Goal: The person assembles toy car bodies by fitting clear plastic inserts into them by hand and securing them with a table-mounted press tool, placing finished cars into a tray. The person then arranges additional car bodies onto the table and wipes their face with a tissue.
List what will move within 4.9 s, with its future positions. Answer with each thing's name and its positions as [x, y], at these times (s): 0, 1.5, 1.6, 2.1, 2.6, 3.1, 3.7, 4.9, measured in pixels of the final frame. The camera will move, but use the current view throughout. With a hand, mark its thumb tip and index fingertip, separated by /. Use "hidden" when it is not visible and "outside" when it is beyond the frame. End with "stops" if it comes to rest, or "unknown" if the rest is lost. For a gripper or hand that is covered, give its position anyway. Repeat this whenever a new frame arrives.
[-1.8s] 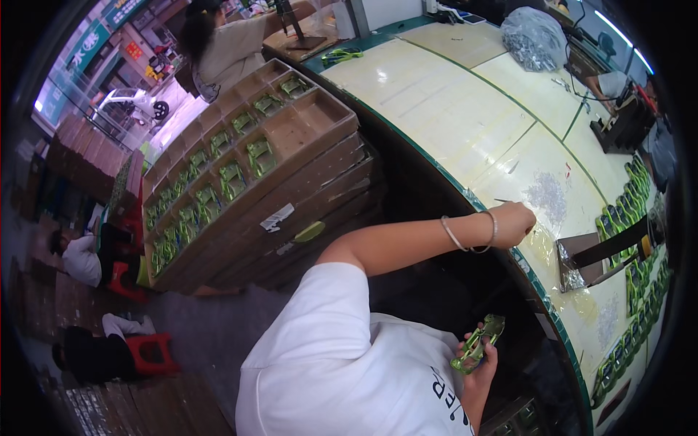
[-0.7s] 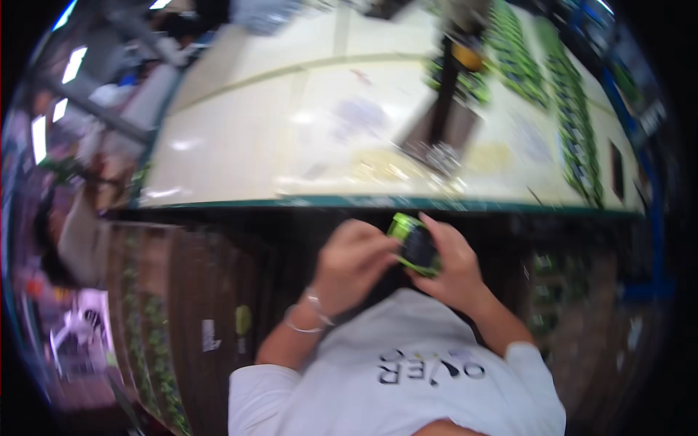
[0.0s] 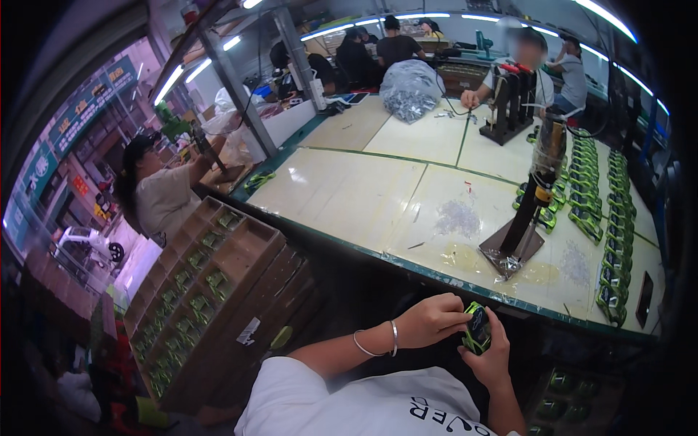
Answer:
green toy car body: [477, 328] [456, 360] [452, 359] [458, 361] [454, 364] [455, 364] [460, 365] [497, 319]
small clear plastic insert: hidden hidden [562, 284] [486, 353] [468, 353] [481, 349] [481, 352] [512, 309]
left hand: [460, 330]/[471, 315] [448, 333]/[456, 339] [445, 333]/[454, 338] [457, 339]/[464, 344] [453, 340]/[458, 346] [457, 345]/[462, 349] [471, 351]/[472, 354] [503, 305]/[505, 306]
right hand: [463, 349]/[488, 309] [565, 284]/[566, 282] [561, 288]/[562, 289] [489, 350]/[484, 354] [471, 357]/[466, 353] [486, 352]/[481, 347] [484, 357]/[484, 355] [515, 320]/[514, 317]

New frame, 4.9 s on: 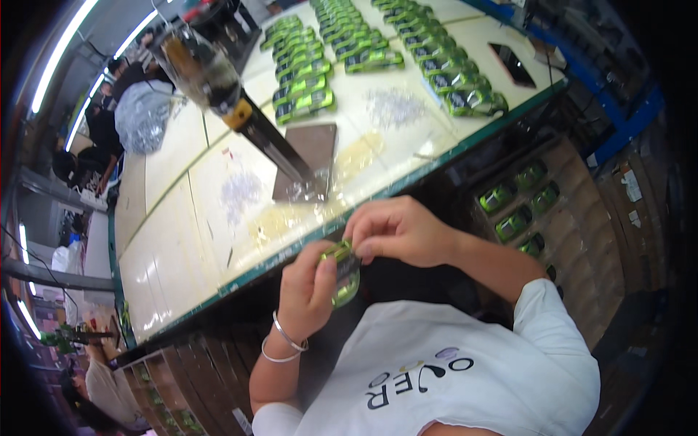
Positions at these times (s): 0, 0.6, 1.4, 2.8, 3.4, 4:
green toy car body: [342, 274] [342, 264] [349, 287] [345, 213] [347, 201] [349, 194]
left hand: [331, 258]/[338, 251] [312, 258]/[324, 243] [330, 300]/[323, 242] [320, 223]/[317, 186] [347, 264]/[300, 206] [342, 284]/[296, 205]
right hand: [365, 252]/[361, 250] [346, 294]/[343, 242] [352, 311]/[339, 260] [358, 175]/[333, 177] [353, 168]/[326, 185] [359, 165]/[335, 184]

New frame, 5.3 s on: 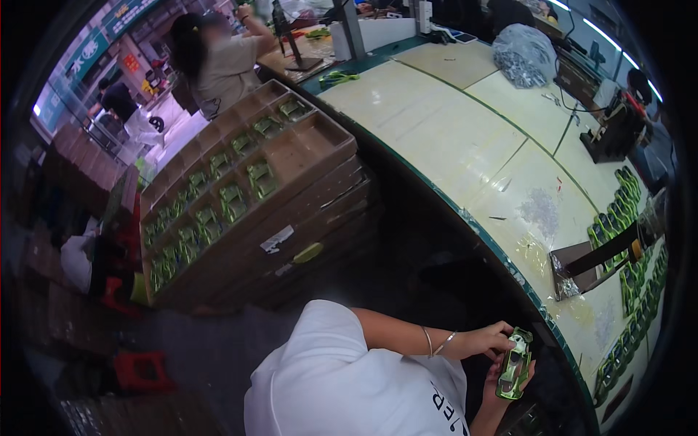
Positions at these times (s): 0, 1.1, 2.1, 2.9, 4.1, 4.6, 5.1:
green toy car body: [514, 364] [505, 369] [519, 379] [558, 332] [530, 322] outside outside
left hand: [512, 345]/[515, 332] [506, 332]/[510, 329] [501, 334]/[502, 340] [547, 336]/[553, 296] [536, 326]/[539, 301] [491, 356]/[492, 357] [490, 355]/[494, 353]
right hand: [535, 360]/[522, 340] [530, 352]/[515, 335] [514, 374]/[517, 344] [560, 332]/[560, 310] [556, 324]/[550, 305] outside outside

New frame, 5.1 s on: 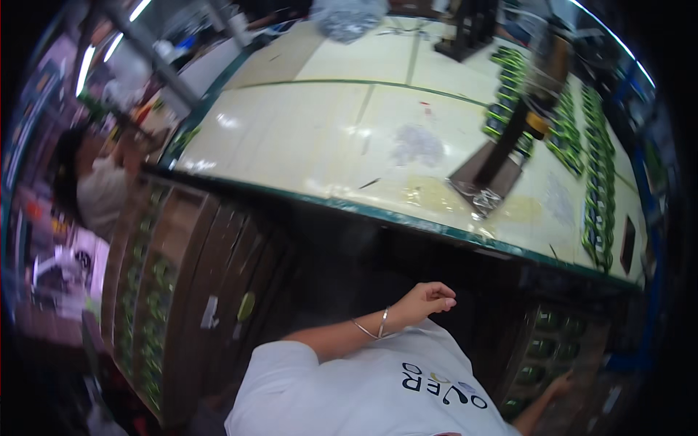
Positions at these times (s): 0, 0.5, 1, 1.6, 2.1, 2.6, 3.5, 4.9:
green toy car body: [571, 356] [567, 363] [564, 369] stops
green toy car body: [161, 274] [161, 274] [157, 269] [437, 294] [440, 298] [436, 297] [431, 284] [443, 281]
small clear plastic insert: hidden hidden hidden hidden hidden hidden [401, 263] [415, 274]
left hand: [450, 303]/[454, 297] [186, 209]/[180, 221] [151, 255]/[154, 259] [425, 236]/[420, 240] [392, 180]/[392, 179] [395, 168]/[396, 166] [395, 273]/[399, 253] [416, 285]/[417, 268]
right hand: [571, 370]/[573, 380] [470, 297]/[470, 293] [411, 317]/[410, 312] [445, 297]/[427, 279] [449, 297]/[435, 283] [447, 295]/[432, 279] [419, 312]/[438, 261] [426, 304]/[448, 259]

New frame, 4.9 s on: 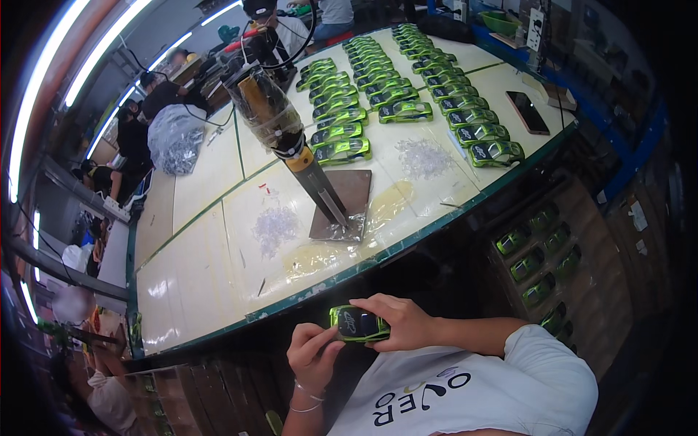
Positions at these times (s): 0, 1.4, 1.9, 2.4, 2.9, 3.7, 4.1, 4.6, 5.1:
green toy car body: [359, 324] [373, 312] [372, 314] [371, 309] [376, 310] [373, 329] [382, 324] [372, 323] [368, 315]
small clear plastic insert: [336, 332] [353, 322] [353, 325] [352, 320] hidden hidden hidden hidden hidden
small clear plastic insert: hidden hidden hidden hidden hidden hidden [438, 167] [441, 198] [387, 292]
left hand: [344, 338]/[334, 328] [352, 333]/[349, 321] [350, 338]/[347, 327] [349, 333]/[346, 321] [361, 331]/[357, 314] [333, 324]/[347, 314] [345, 318]/[359, 309] [340, 317]/[355, 307] [352, 315]/[364, 302]
right hand: [372, 342]/[354, 302] [385, 325]/[371, 287] [386, 327]/[372, 289] [384, 322]/[369, 285] [384, 336]/[373, 289] [431, 211]/[432, 197] [438, 173]/[441, 173] [444, 201]/[437, 193] [394, 293]/[389, 286]

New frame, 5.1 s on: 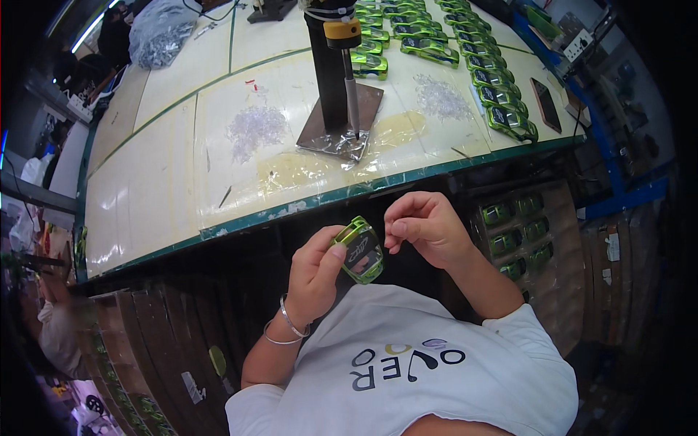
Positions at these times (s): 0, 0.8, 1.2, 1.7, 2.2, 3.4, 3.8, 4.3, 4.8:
green toy car body: [359, 250] [362, 251] [363, 251] [363, 255] [360, 260] [341, 240] [350, 251] [375, 223] [375, 181]
small clear plastic insert: [387, 226] [375, 228] [374, 229] [375, 233] [373, 233] hidden hidden hidden hidden
left hand: [341, 246]/[356, 233] [354, 252]/[361, 237] [354, 253]/[360, 237] [357, 254]/[365, 245] [353, 258]/[360, 246] [329, 253]/[332, 222] [346, 276]/[320, 216] [361, 243]/[351, 182] [374, 199]/[348, 144]
right hand: [396, 228]/[389, 219] [382, 230]/[379, 230] [383, 230]/[380, 231] [383, 237]/[385, 234] [380, 238]/[372, 229] [336, 280]/[331, 241] [345, 280]/[340, 262] [387, 194]/[368, 177] [394, 143]/[371, 133]

